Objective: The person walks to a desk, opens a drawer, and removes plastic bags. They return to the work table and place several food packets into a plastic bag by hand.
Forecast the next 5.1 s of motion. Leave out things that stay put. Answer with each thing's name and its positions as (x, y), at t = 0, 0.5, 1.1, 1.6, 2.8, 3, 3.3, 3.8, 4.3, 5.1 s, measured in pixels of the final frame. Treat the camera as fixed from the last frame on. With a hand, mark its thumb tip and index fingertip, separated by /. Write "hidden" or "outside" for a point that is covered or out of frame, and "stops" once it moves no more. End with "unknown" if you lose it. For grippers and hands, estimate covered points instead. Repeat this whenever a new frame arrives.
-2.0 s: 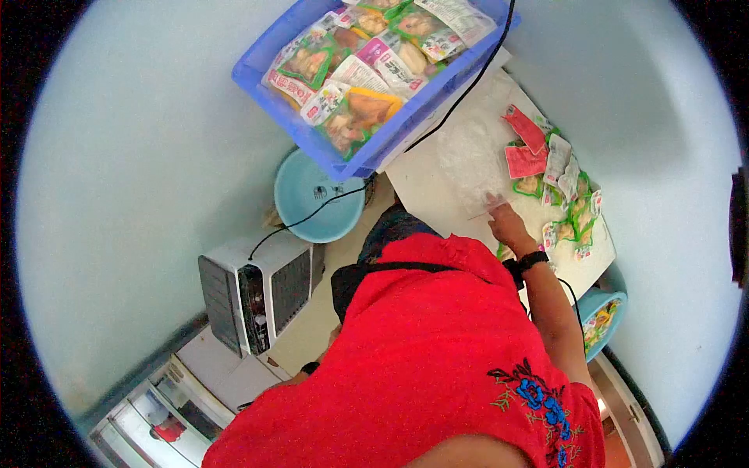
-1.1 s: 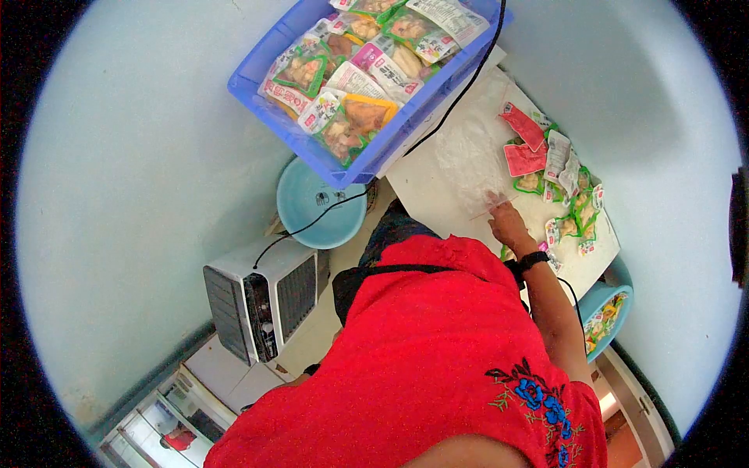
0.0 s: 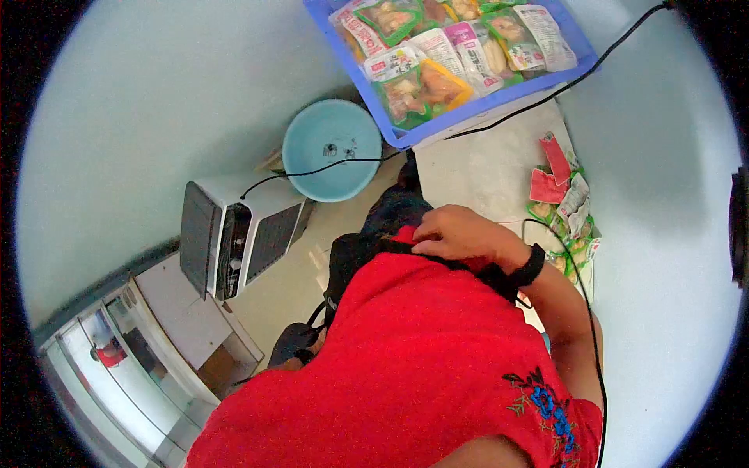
left hand: (308, 303)/(336, 308) (320, 291)/(354, 300) (331, 223)/(348, 248) (337, 222)/(350, 249) (346, 205)/(352, 225) (349, 202)/(350, 231) (356, 200)/(350, 242) (390, 201)/(366, 229) (419, 207)/(417, 222) (417, 177)/(418, 195)
right hand: (424, 251)/(425, 242) (432, 263)/(431, 255) (508, 308)/(510, 303) (511, 310)/(512, 306) (514, 320)/(515, 318) (514, 319)/(516, 317) (514, 321)/(516, 319) (518, 343)/(518, 340) (639, 347)/(643, 359) outside

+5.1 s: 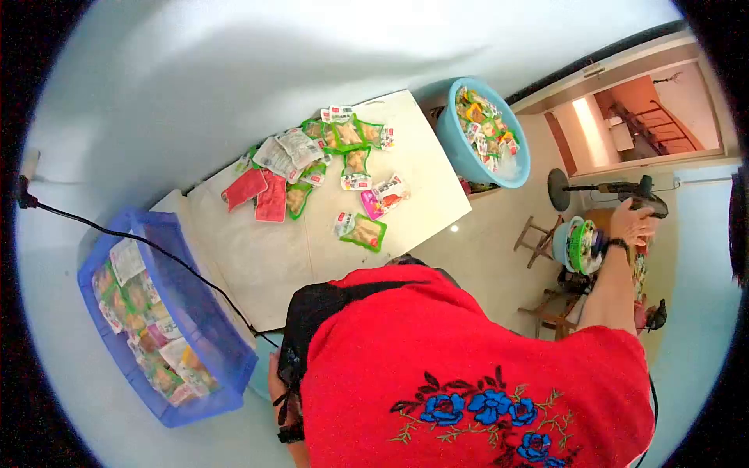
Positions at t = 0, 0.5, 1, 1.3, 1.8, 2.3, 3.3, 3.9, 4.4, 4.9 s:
left hand: (267, 354)/(285, 344) (265, 335)/(285, 327) (272, 341)/(287, 335) (268, 354)/(280, 348) (276, 353)/(294, 346) (307, 364)/(320, 351) (300, 357)/(318, 348) (318, 344)/(331, 335) (380, 292)/(381, 292) (406, 252)/(405, 258)
right hand: (640, 198)/(652, 219) (604, 261)/(600, 266) (458, 228)/(458, 221) (422, 235)/(420, 229) (430, 246)/(428, 237) (432, 235)/(425, 219) (451, 278)/(450, 265) (458, 269)/(456, 258) (493, 235)/(491, 227) (503, 274)/(502, 271)

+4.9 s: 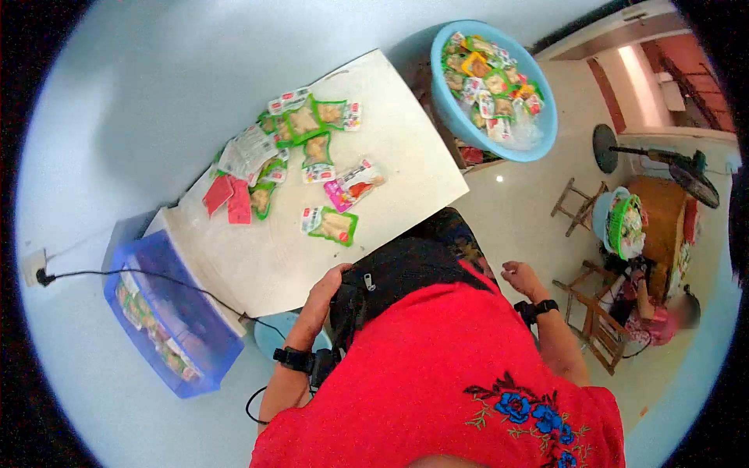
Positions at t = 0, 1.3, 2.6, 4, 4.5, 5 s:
left hand: (338, 271)/(353, 269) (574, 194)/(559, 199) (644, 102)/(634, 100) (653, 55)/(647, 55) (663, 60)/(657, 60) (664, 56)/(662, 61)
right hand: (504, 271)/(506, 264) (589, 240)/(586, 237) (638, 151)/(635, 150) (653, 117)/(651, 120) (661, 115)/(659, 117) (667, 115)/(665, 118)

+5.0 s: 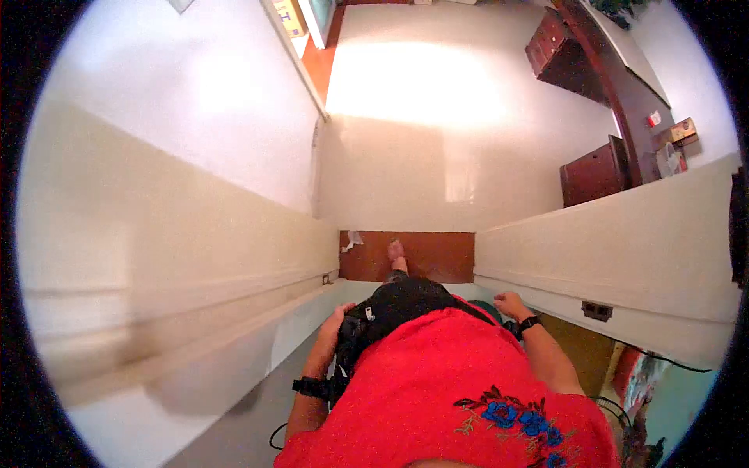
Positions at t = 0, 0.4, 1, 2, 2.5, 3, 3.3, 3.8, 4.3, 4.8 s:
left hand: (339, 308)/(356, 309) (335, 233)/(357, 243) (377, 153)/(394, 169) (385, 58)/(406, 74) (378, 42)/(401, 53) (377, 37)/(400, 47) (377, 34)/(400, 44) (372, 30)/(395, 40) (376, 25)/(398, 34) (382, 21)/(402, 33)
right hand: (494, 304)/(495, 300) (502, 250)/(503, 245) (517, 203)/(516, 203) (519, 125)/(516, 136) (482, 56)/(478, 66) (479, 53)/(478, 59) (479, 53)/(478, 58) (474, 50)/(471, 54) stops

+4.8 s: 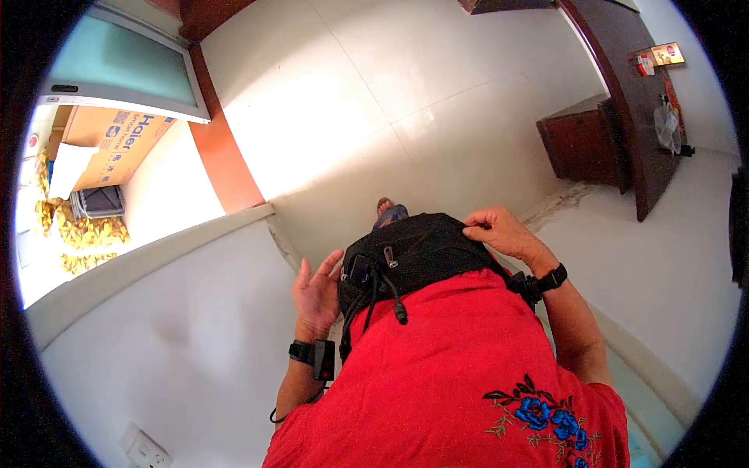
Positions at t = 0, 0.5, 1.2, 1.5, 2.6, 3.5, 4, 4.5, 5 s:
left hand: (304, 258)/(343, 252) (316, 225)/(356, 225) (412, 60)/(437, 86) (429, 35)/(451, 63) outside outside outside outside outside
right hand: (467, 233)/(463, 232) (474, 210)/(473, 209) (543, 81)/(536, 86) (580, 67)/(580, 62) (593, 43)/(605, 40) (590, 46)/(601, 42) (586, 38)/(602, 39) (589, 43)/(600, 40) (590, 47)/(604, 46)

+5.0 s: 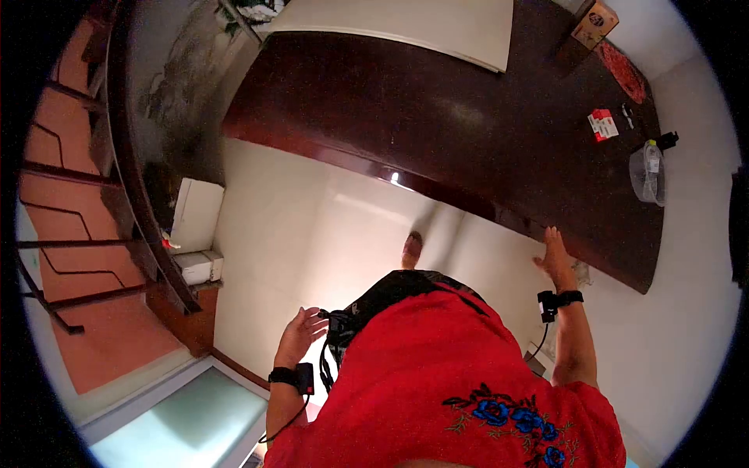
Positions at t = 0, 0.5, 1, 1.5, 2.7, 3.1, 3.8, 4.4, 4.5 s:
left hand: (300, 309)/(319, 311) (264, 255)/(280, 259) (255, 234)/(271, 237) (248, 197)/(245, 195) (263, 137)/(237, 123) (267, 142)/(241, 123) stops
right hand: (534, 260)/(549, 228) (529, 229)/(552, 210) (490, 206)/(530, 193) (473, 205)/(517, 198) (474, 207)/(517, 208) (483, 212)/(514, 208) (489, 217)/(515, 213) (476, 212)/(512, 205) (479, 214)/(508, 209)

